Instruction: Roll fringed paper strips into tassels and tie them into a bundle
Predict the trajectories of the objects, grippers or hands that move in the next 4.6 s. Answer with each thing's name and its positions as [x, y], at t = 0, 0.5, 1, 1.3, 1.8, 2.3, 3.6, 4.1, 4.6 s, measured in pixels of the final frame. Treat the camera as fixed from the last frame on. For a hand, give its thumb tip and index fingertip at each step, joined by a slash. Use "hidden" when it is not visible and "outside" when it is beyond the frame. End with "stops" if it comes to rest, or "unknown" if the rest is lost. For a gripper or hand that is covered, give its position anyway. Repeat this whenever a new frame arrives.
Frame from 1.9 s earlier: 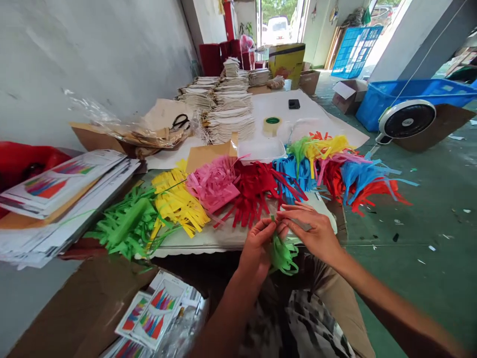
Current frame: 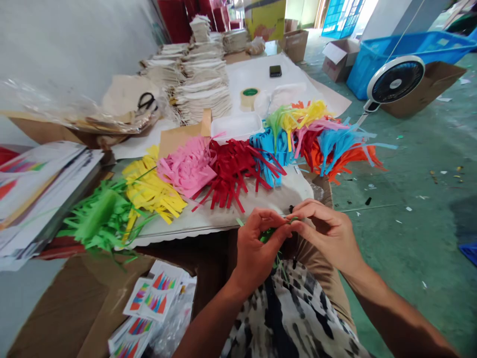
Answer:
green paper tassel: [271, 241] [274, 237] [285, 239] [279, 135] [276, 119] stops
white ribbon string: hidden hidden hidden hidden hidden [191, 357] [378, 245] [405, 270] [429, 293]
left hand: [293, 225]/[281, 224] [296, 225]/[293, 237] [290, 222]/[290, 233] [271, 218]/[271, 231] [261, 229]/[265, 241] [207, 285]/[211, 293] [289, 261]/[267, 275] unknown
right hand: [291, 223]/[290, 222] [298, 216]/[300, 225] [301, 194]/[301, 214] [318, 99]/[300, 103] [268, 146]/[265, 140] [232, 267]/[226, 273] unknown

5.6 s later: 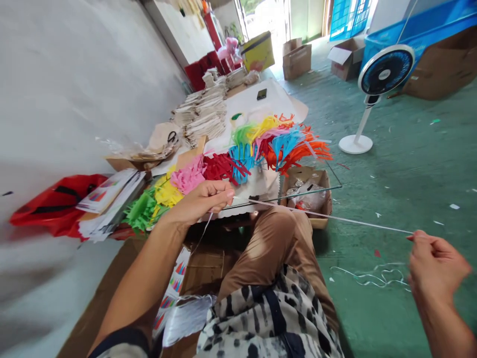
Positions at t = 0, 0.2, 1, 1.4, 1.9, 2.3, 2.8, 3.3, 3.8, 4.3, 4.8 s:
white ribbon string: [320, 215] [321, 223] [307, 186] [275, 182] [270, 172] [288, 162] [292, 168] [304, 185] [343, 132] [273, 160] [275, 169]
orange paper tassel: hidden hidden hidden hidden hidden [268, 123] [268, 123] [273, 125] [259, 109] [207, 108] [213, 117]
left hand: [236, 194]/[227, 205] [244, 189]/[236, 202] [246, 166]/[242, 179] [264, 168]/[258, 180] [264, 167]/[258, 176] [279, 161]/[281, 166] [283, 163]/[284, 164] [284, 167]/[285, 168] [284, 152]/[285, 160] [268, 147]/[272, 155] [265, 152]/[266, 157]

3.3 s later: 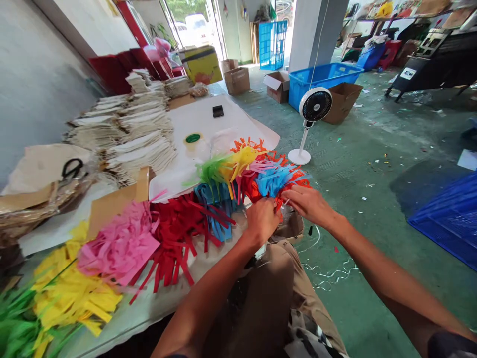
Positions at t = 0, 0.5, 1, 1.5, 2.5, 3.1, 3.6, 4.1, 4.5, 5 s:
white ribbon string: [312, 235] [396, 208] [292, 228] [291, 236] [272, 226] [274, 225] [277, 223] [274, 219] [288, 209] [279, 207]
orange paper tassel: [294, 188] [344, 217] hidden [271, 272] [261, 248] [261, 250] [266, 250] [271, 246] [266, 232] [269, 240]
left hand: [276, 208]/[275, 208] [282, 198]/[281, 204] [288, 216]/[285, 217] [278, 217]/[275, 219] [270, 220]/[264, 220] [271, 228]/[266, 225] [273, 219]/[274, 219] [271, 216]/[274, 216] [268, 211]/[267, 204] [264, 210]/[268, 207]
right hand: [287, 200]/[281, 201] [342, 193]/[348, 193] [290, 230]/[284, 229] [275, 227]/[274, 228] [268, 231]/[284, 243] [270, 231]/[285, 245] [273, 227]/[290, 241] [274, 219]/[276, 228] [286, 205]/[288, 215] [275, 209]/[266, 202]

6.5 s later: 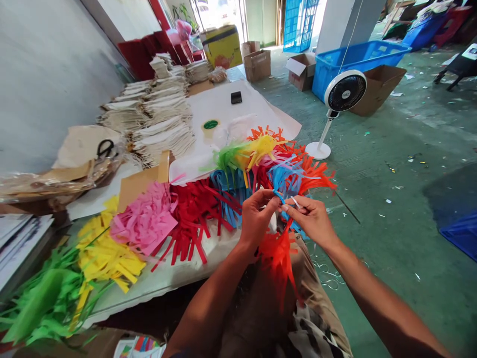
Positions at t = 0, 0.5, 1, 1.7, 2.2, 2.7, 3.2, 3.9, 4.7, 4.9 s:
white ribbon string: [295, 203] [290, 200] [287, 201] [290, 200] [289, 199] [284, 204] [299, 194] [280, 193] [271, 191] [268, 192]
orange paper tassel: [279, 255] [277, 255] [267, 249] [267, 249] [267, 252] [272, 253] [275, 255] [283, 245] [284, 242] [286, 245]
blue paper tassel: [286, 185] [287, 189] [284, 203] [284, 207] [284, 210] [288, 223] [292, 242] [288, 227] [286, 216] [279, 218]
dark red paper tassel: [262, 176] [262, 176] [262, 176] [262, 176] [262, 176] [262, 176] [262, 176] [261, 176] [254, 183] [243, 206]
left hand: [280, 197]/[280, 200] [283, 200]/[278, 197] [283, 202]/[279, 199] [283, 198]/[283, 205] [290, 201]/[287, 199] [282, 199]/[281, 202] [291, 218]/[290, 225] [267, 192]/[265, 197] [236, 172]/[237, 180] [219, 167]/[215, 176]
right hand: [281, 206]/[280, 209] [276, 205]/[279, 208] [290, 207]/[289, 185] [290, 205]/[286, 187] [290, 206]/[286, 189] [286, 206]/[286, 211] [300, 192]/[298, 198] [275, 186]/[271, 190] [268, 186]/[262, 187] [270, 188]/[264, 185]

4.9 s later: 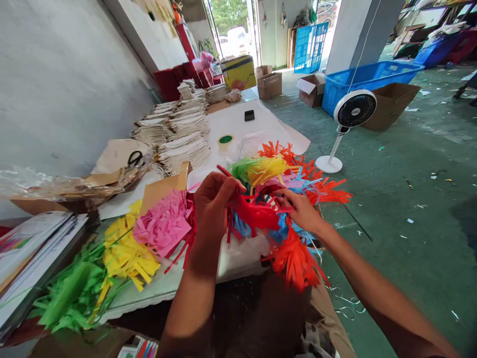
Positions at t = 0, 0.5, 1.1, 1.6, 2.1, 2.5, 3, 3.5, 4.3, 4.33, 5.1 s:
white ribbon string: [277, 203] [298, 207] [298, 208] [297, 208] [295, 209] [293, 211] [286, 212] [286, 213] [291, 208] [291, 208] [291, 200]
orange paper tassel: [294, 258] [296, 268] [299, 269] [300, 270] [301, 271] [300, 272] [293, 270] [293, 271] [294, 270] [294, 270] [302, 269]
blue paper tassel: [287, 230] [293, 238] [292, 239] [291, 241] [289, 243] [289, 246] [282, 245] [282, 245] [282, 246] [282, 246] [288, 247]
dark red paper tassel: [256, 213] [275, 245] [276, 251] [276, 253] [275, 256] [271, 252] [267, 251] [267, 252] [269, 265] stops
left hand: [235, 178]/[231, 186] [288, 218]/[290, 214] [287, 217]/[290, 213] [285, 216]/[287, 213] [287, 218]/[287, 217] [287, 219]/[284, 219] [280, 209]/[276, 212] [282, 211]/[279, 214] [289, 212]/[289, 212] [289, 211]/[289, 212] [304, 228]/[296, 210]
right hand: [279, 199]/[273, 196] [292, 211]/[288, 202] [290, 212]/[292, 216] [290, 212]/[292, 217] [289, 213]/[291, 216] [285, 212]/[287, 217] [291, 214]/[287, 199] [290, 214]/[285, 197] [291, 212]/[285, 199] [291, 212]/[285, 200] [289, 205]/[290, 211]

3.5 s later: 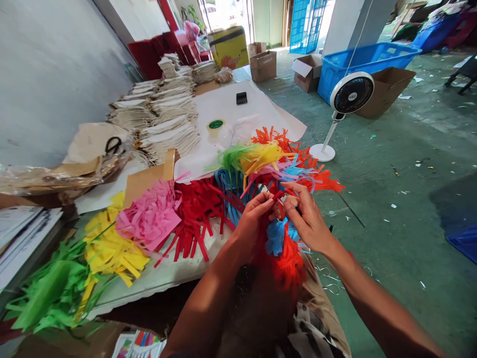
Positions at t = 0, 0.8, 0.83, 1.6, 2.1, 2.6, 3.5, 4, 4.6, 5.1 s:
white ribbon string: [282, 203] [287, 197] [287, 197] [287, 189] [293, 211] [290, 214] [274, 193] [275, 201] [271, 198] [276, 198]
orange paper tassel: [288, 262] [290, 261] [290, 261] [298, 259] [292, 258] [293, 258] [285, 270] [286, 273] [285, 275] [294, 265]
blue paper tassel: [277, 236] [277, 237] [277, 237] [283, 237] [283, 236] [281, 237] [270, 244] [272, 244] [271, 246] [277, 241]
dark red paper tassel: [262, 246] [264, 259] [264, 259] [267, 259] [266, 249] [260, 243] [247, 252] [247, 252] [246, 253] [252, 249]
pink paper tassel: [268, 172] [268, 172] [268, 172] [268, 172] [268, 172] [266, 171] [271, 193] [269, 199] [268, 202] [265, 215]
left hand: [278, 201]/[274, 204] [285, 201]/[284, 202] [285, 201]/[284, 202] [300, 218]/[292, 199] [269, 205]/[269, 205] [241, 191]/[242, 191] [267, 198]/[265, 195] [268, 199]/[266, 199] [274, 206]/[270, 205] [274, 205]/[263, 201]
right hand: [286, 204]/[281, 186] [287, 202]/[280, 188] [287, 202]/[280, 189] [285, 194]/[286, 200] [288, 189]/[289, 196] [281, 191]/[283, 198] [270, 210]/[268, 214] [276, 206]/[274, 214] [274, 207]/[275, 213] [279, 206]/[277, 211]

